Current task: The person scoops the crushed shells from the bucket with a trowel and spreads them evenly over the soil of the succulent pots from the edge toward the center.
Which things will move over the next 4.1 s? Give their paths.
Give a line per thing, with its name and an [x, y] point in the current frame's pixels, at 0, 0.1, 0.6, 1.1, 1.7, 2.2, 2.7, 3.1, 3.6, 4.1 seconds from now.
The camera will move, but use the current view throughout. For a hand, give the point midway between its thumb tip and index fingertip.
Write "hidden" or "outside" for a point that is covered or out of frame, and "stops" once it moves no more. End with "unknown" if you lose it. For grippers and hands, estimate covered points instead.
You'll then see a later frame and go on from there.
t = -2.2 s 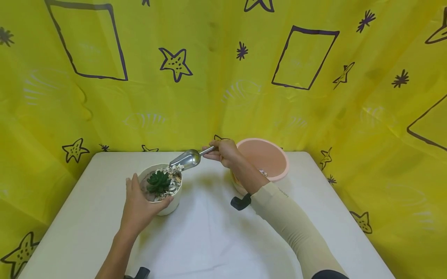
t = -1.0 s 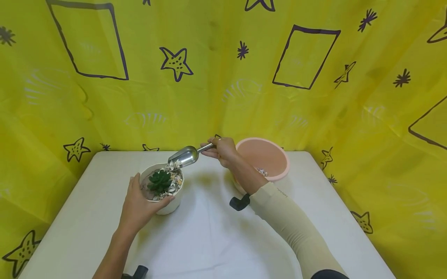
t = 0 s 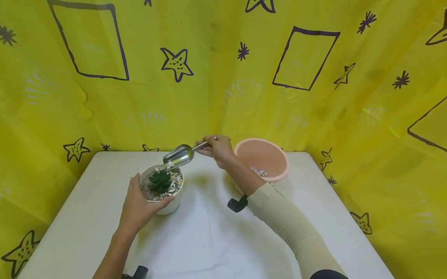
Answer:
metal scoop trowel: [183, 154] [182, 154] [181, 155] [181, 156] [194, 154] [227, 141] [259, 143] [258, 150] [253, 154] [252, 154]
left hand: [156, 185] [156, 185] [156, 185] [155, 185] [155, 185] [156, 185] [174, 175] [221, 173] [242, 166] [247, 165]
right hand: [207, 138] [206, 139] [204, 138] [204, 138] [221, 139] [258, 130] [288, 132] [282, 137] [268, 136] [257, 138]

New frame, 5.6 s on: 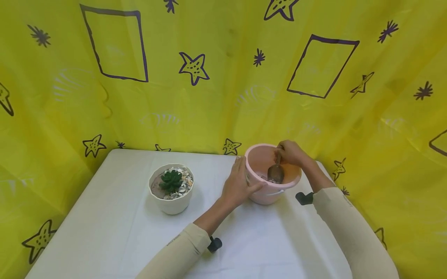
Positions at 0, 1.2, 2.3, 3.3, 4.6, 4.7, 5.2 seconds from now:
metal scoop trowel: [276, 171] [274, 177] [266, 176] [264, 175] [267, 163] [267, 163] [271, 160]
right hand: [279, 153] [282, 163] [275, 162] [275, 161] [289, 153] [290, 153] [296, 152]

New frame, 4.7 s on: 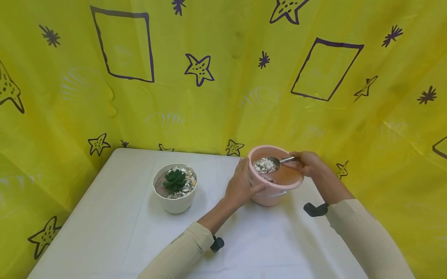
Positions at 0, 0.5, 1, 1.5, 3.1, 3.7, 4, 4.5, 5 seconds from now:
metal scoop trowel: [270, 164] [274, 161] [277, 159] [279, 159] [217, 150] [207, 159] [206, 159] stops
right hand: [293, 154] [299, 153] [303, 154] [305, 154] [242, 143] [232, 146] stops

